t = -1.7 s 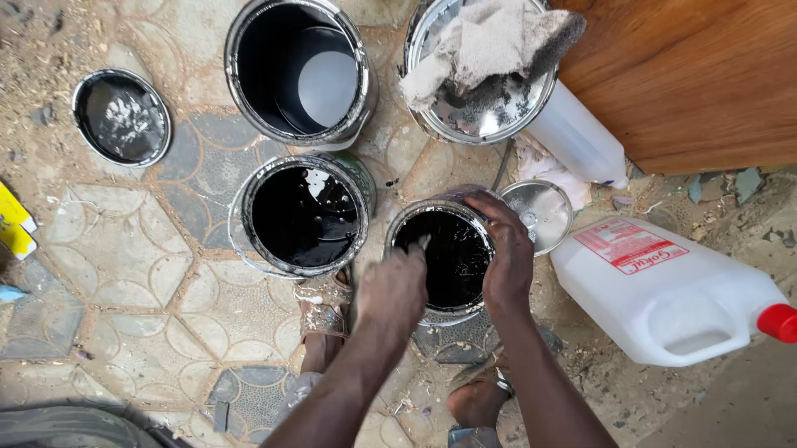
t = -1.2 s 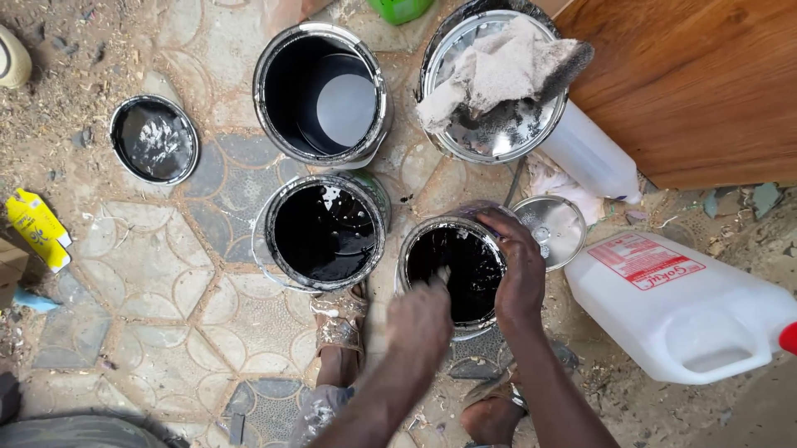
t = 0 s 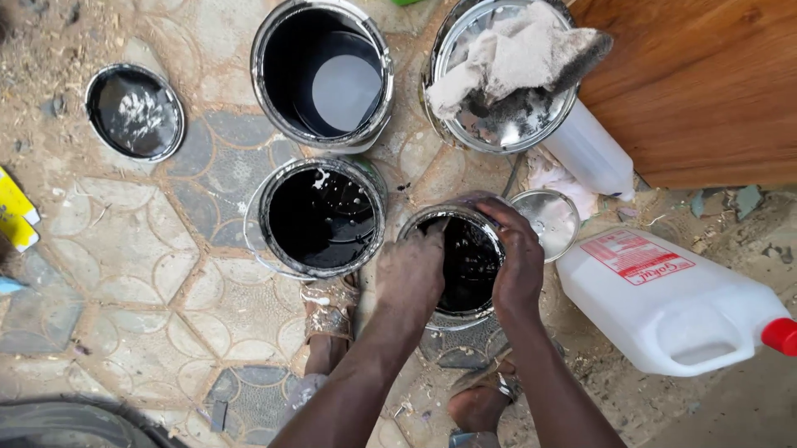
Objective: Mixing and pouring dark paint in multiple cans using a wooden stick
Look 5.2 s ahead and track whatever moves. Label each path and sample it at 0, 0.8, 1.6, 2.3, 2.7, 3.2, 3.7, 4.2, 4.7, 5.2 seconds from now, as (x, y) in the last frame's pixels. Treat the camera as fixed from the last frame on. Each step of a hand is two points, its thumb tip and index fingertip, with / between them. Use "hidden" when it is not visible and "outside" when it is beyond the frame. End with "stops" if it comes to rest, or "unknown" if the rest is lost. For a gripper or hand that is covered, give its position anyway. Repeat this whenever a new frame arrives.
wooden stirring stick: (440, 228) (443, 231) (473, 239) (448, 226) (457, 262) (431, 263) (416, 282) (407, 279) (413, 276) (400, 282)
purple-labelled paint can: (456, 259) (459, 259) (449, 255) (444, 256) (448, 252) (436, 266) (439, 266) (435, 267) (432, 264) (427, 272)
left hand: (428, 257)/(433, 247) (438, 265)/(446, 233) (466, 261)/(475, 236) (451, 243)/(456, 231) (456, 285)/(449, 277) (414, 304)/(421, 271) (429, 318)/(417, 293) (413, 317)/(405, 287) (408, 316)/(405, 279) (401, 320)/(397, 286)
right hand: (502, 232)/(478, 207) (501, 237)/(476, 210) (496, 212)/(462, 194) (471, 206)/(446, 203) (505, 226)/(483, 197) (502, 280)/(490, 247) (493, 243)/(480, 223) (491, 239)/(476, 221) (486, 255)/(476, 235) (479, 245)/(467, 227)

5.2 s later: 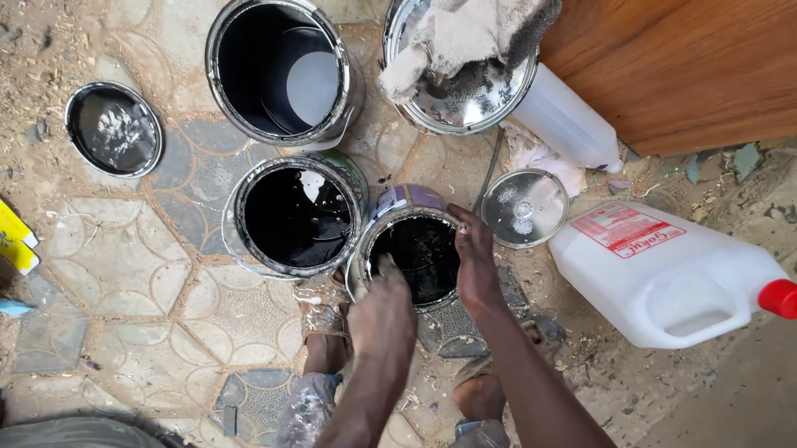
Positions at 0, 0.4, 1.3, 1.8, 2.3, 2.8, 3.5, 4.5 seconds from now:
wooden stirring stick: (386, 264) (382, 243) (392, 237) (381, 260) (398, 271) (394, 235) (418, 225) (410, 233)
left hand: (389, 302)/(383, 268) (380, 288)/(374, 256) (392, 280)/(390, 256) (374, 294)/(372, 294) (401, 302)/(388, 278) (401, 262)/(385, 249) (404, 271)/(411, 229) (399, 275)/(397, 229)

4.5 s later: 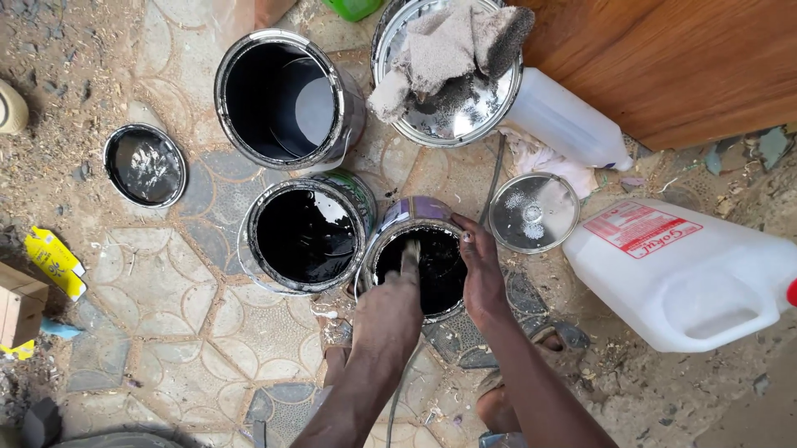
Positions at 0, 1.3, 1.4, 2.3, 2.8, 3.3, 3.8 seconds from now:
wooden stirring stick: (411, 254) (374, 279) (378, 279) (387, 293) (404, 329) (359, 296) (204, 216)
purple-labelled paint can: (420, 260) (426, 256) (433, 256) (431, 288) (466, 304) (462, 176) outside
left hand: (403, 295)/(399, 250) (364, 309)/(364, 295) (365, 311)/(368, 302) (370, 320)/(382, 295) (383, 356)/(396, 339) (359, 378)/(344, 300) (197, 252)/(216, 221)
right hand: (465, 239)/(458, 221) (382, 313)/(367, 302) (384, 301)/(372, 296) (477, 324)/(496, 304) (509, 362)/(519, 338) (525, 266)/(592, 205) (392, 18)/outside

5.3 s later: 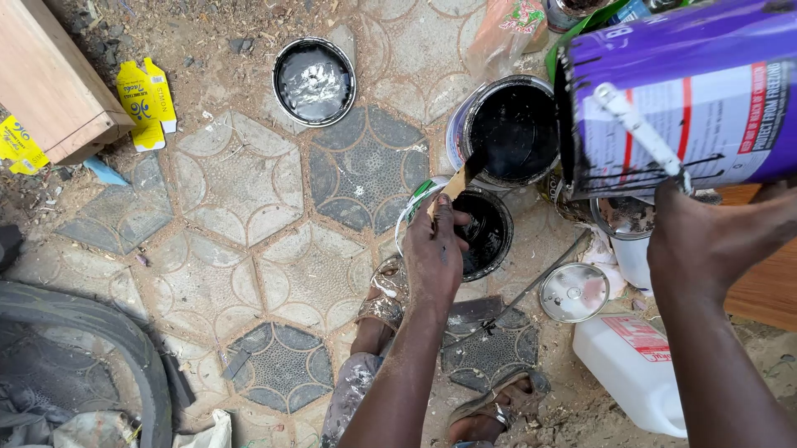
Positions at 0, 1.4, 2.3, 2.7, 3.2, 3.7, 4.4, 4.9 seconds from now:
wooden stirring stick: (453, 187) (468, 187) (468, 202) (470, 208) stops
purple-labelled paint can: (685, 106) (635, 101) (586, 106) (589, 108) stops
left hand: (444, 203)/(444, 191) (455, 217)/(457, 193) (460, 224)/(468, 211) (457, 231)/(463, 224) (463, 237)/(470, 232) stops
right hand: (680, 174)/(765, 166) (612, 140)/(738, 113) (578, 170)/(596, 148) (565, 171)/(586, 157) (541, 185)/(571, 169) (551, 178)/(565, 172) (556, 177)/(558, 173) (555, 178)/(557, 176)

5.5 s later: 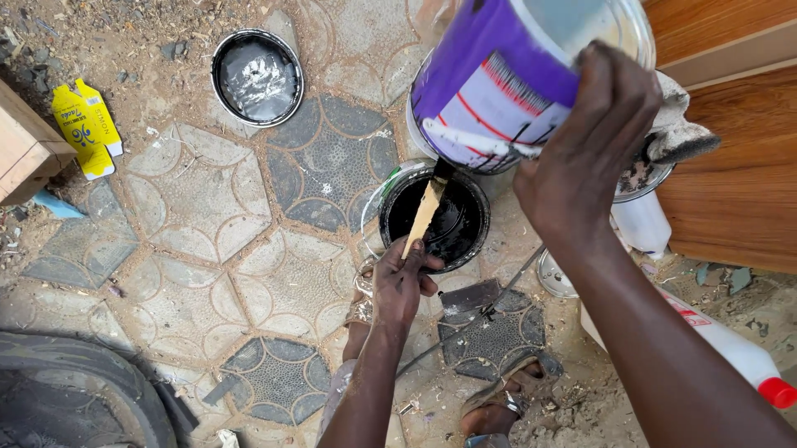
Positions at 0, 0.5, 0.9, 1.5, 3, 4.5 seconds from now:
wooden stirring stick: (426, 212) (383, 218) (400, 242) (382, 273) (405, 180) (418, 231)
purple-labelled paint can: (523, 81) (534, 73) (483, 74) (288, 146) (277, 153) (277, 153)
green-and-white paint can: (431, 218) (431, 218) (431, 218) (431, 218) (460, 197) (454, 196)
left hand: (416, 244)/(427, 237) (372, 258)/(373, 237) (383, 276)/(390, 254) (394, 278)/(386, 253) (391, 211)/(389, 205) (415, 260)/(422, 248)
right hand: (530, 127)/(584, 54) (610, 87)/(636, 2) (565, 108)/(553, 73) (344, 184)/(343, 154) (481, 219)/(472, 197) (483, 222)/(478, 201)

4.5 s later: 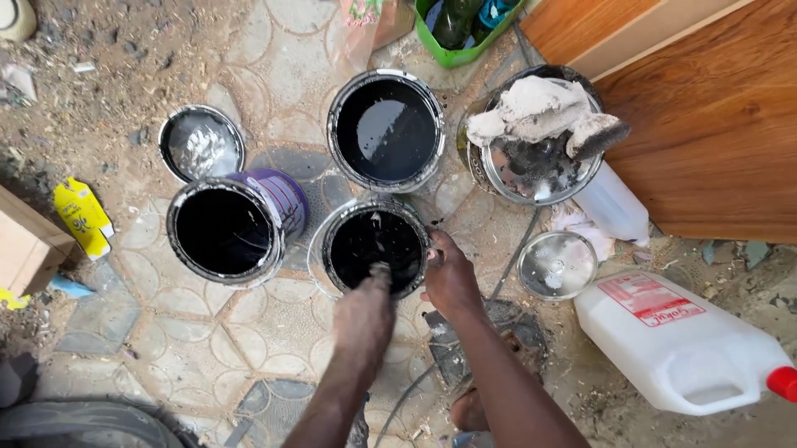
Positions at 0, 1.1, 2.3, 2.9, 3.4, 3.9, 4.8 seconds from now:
wooden stirring stick: (380, 271) (322, 257) (340, 267) (324, 259) (336, 270) (363, 280) (352, 270)
green-and-white paint can: (374, 248) (339, 250) (327, 255) (329, 259) (337, 260) (342, 260) (343, 255)
left hand: (378, 300)/(388, 286) (312, 300)/(317, 286) (328, 272)/(349, 274) (317, 295)/(325, 282) (333, 299)/(340, 293) (349, 290)/(356, 291) (343, 303)/(341, 286)
right hand: (433, 256)/(431, 234) (358, 261)/(394, 227) (360, 247)/(380, 216) (364, 242)/(383, 214) (363, 244)/(386, 214) (383, 229)/(395, 212) (385, 227)/(395, 211)

